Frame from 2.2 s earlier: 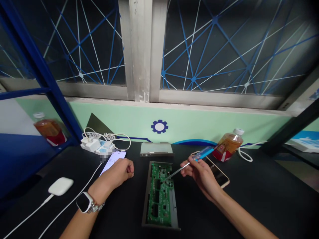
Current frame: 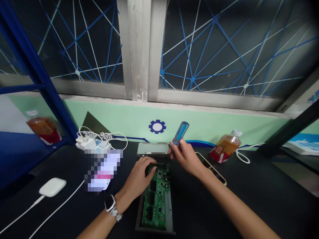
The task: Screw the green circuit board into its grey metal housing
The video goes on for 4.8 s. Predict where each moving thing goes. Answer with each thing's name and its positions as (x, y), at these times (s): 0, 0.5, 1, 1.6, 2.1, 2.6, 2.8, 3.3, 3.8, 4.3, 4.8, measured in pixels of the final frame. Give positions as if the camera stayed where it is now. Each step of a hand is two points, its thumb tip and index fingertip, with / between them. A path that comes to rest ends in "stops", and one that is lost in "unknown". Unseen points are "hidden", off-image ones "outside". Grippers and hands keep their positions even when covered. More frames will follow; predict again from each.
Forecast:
blue-handled screwdriver: (175, 143) (170, 142) (171, 141) (170, 142) (170, 142) (170, 142) (169, 143) (170, 143) (171, 142) (168, 142) (171, 144)
left hand: (155, 168)/(159, 166) (173, 160)/(170, 160) (171, 161)/(174, 160) (169, 160)/(172, 161) (172, 160)/(169, 160) (169, 160)/(174, 160) (171, 162)/(169, 157) (170, 159)/(172, 162) (170, 159)/(169, 160) (170, 160)/(170, 160) (170, 159)/(174, 160)
right hand: (171, 145)/(172, 148) (166, 147)/(169, 148) (169, 152)/(165, 152) (167, 151)/(163, 148) (165, 150)/(169, 153) (167, 151)/(166, 152) (165, 151)/(169, 153) (167, 151)/(166, 152) (164, 148)/(171, 152) (164, 150)/(168, 154) (170, 146)/(167, 144)

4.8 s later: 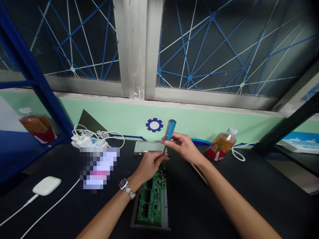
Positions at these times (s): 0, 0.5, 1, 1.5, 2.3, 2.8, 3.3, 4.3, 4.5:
left hand: (166, 156)/(170, 157) (166, 157)/(170, 160) (165, 157)/(168, 161) (155, 160)/(159, 158) (139, 167)/(141, 161) (141, 165)/(139, 166) (141, 164)/(141, 164) (142, 163)/(142, 165) (143, 163)/(143, 165)
right hand: (166, 143)/(163, 142) (165, 139)/(176, 145) (165, 138)/(176, 145) (165, 137)/(165, 139) (160, 142)/(159, 144) (168, 138)/(167, 141) (169, 137)/(168, 140) stops

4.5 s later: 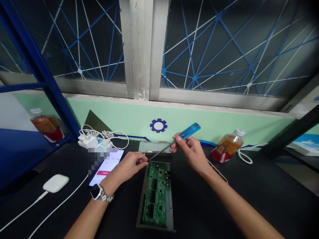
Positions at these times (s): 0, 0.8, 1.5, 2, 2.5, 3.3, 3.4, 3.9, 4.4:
blue-handled screwdriver: (177, 139) (166, 134) (158, 139) (157, 139) (152, 139) (156, 140) stops
left hand: (148, 163)/(148, 165) (154, 162)/(155, 163) (153, 161)/(155, 162) (156, 162)/(156, 157) (155, 157)/(158, 156) (157, 156)/(155, 158) (157, 157)/(157, 157) (158, 157)/(154, 155) (155, 157)/(158, 156)
right hand: (178, 137)/(175, 139) (162, 133)/(163, 134) (155, 139)/(156, 138) (152, 140)/(155, 138) (151, 148)/(152, 145) (151, 148)/(155, 146) (151, 148)/(151, 143) (151, 148)/(155, 149) (153, 148)/(151, 149)

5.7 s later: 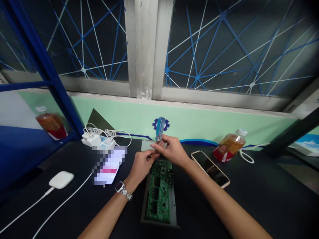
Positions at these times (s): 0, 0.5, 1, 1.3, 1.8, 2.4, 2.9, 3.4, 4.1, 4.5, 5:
blue-handled screwdriver: (159, 139) (159, 139) (160, 138) (162, 138) (160, 138) (159, 137) (196, 178) (211, 224) stops
grey metal housing with green circuit board: (159, 191) (159, 191) (159, 191) (159, 191) (159, 191) (160, 193) (160, 195) (160, 193) (159, 171) (155, 174) (162, 177)
grey metal cover: (148, 145) (148, 145) (148, 145) (148, 145) (148, 145) (148, 145) (148, 145) (160, 149) (188, 149) (172, 172) (170, 175)
left hand: (159, 155)/(161, 155) (158, 155)/(163, 154) (159, 155)/(163, 154) (160, 155)/(163, 157) (158, 155)/(163, 154) (150, 175)/(155, 156) (150, 178)/(146, 179) (150, 178)/(149, 177) (149, 161)/(147, 151) (153, 163)/(149, 151) (156, 165)/(151, 152)
right hand: (153, 146)/(157, 147) (155, 145)/(158, 148) (159, 141)/(162, 139) (159, 138)/(167, 144) (159, 140)/(158, 143) (155, 139)/(163, 144) (185, 163)/(195, 173) (172, 157)/(172, 153) (196, 148)/(188, 149) (181, 165)/(176, 171) (178, 170)/(173, 175)

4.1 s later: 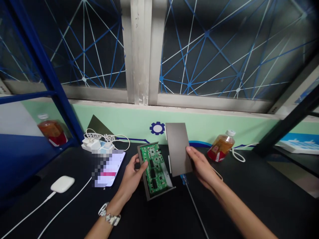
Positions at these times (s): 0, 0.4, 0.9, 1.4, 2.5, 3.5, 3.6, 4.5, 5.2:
blue-handled screwdriver: (188, 188) (188, 188) (188, 188) (188, 188) (188, 188) (196, 165) (197, 165) (194, 132) (172, 146)
grey metal housing with green circuit board: (156, 171) (152, 173) (158, 175) (164, 164) (156, 163) (159, 162) stops
grey metal cover: (178, 149) (167, 169) (166, 171) (163, 162) (157, 171) (168, 171) stops
small screw: hidden hidden hidden hidden hidden (154, 165) (154, 165) (165, 162) hidden
left hand: (147, 162)/(145, 154) (150, 163)/(146, 154) (153, 166)/(148, 154) (136, 159)/(138, 155) (149, 166)/(150, 168) (153, 166)/(154, 166) (153, 166)/(154, 165) (168, 159)/(168, 154) (170, 167)/(173, 167)
right hand: (188, 149)/(182, 150) (175, 165)/(171, 171) (173, 169)/(169, 174) (173, 176)/(173, 156) (177, 174)/(175, 166) (191, 163)/(190, 165) (191, 164)/(190, 165) (186, 136)/(183, 140) (168, 153)/(170, 155)

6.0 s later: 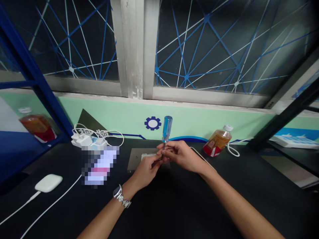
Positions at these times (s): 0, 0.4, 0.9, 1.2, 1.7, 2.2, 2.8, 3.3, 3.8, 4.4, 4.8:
blue-handled screwdriver: (165, 141) (165, 141) (164, 140) (165, 141) (165, 141) (168, 140) (187, 124) (188, 125) (184, 125) (163, 128) (162, 130)
grey metal housing with green circuit board: (149, 159) (149, 159) (149, 159) (149, 159) (149, 159) (149, 159) (151, 158) (156, 158) (155, 170) (152, 174) (151, 174)
grey metal cover: (160, 169) (160, 169) (160, 169) (160, 169) (160, 169) (160, 169) (165, 168) (161, 170) (160, 191) (153, 195) (152, 195)
left hand: (165, 162)/(170, 161) (165, 162)/(171, 159) (163, 161)/(170, 161) (164, 161)/(165, 163) (164, 162)/(164, 162) (156, 170)/(161, 165) (155, 174)/(164, 170) (151, 173)/(157, 151) (153, 151)/(152, 145) (153, 154)/(158, 148) (152, 155)/(158, 148)
right hand: (162, 153)/(158, 152) (161, 153)/(157, 150) (162, 151)/(161, 152) (159, 152)/(164, 150) (159, 153)/(164, 151) (161, 150)/(168, 153) (178, 131)/(182, 137) (178, 132)/(179, 138) (176, 132)/(176, 138) (159, 135)/(160, 139) (160, 136)/(160, 140)

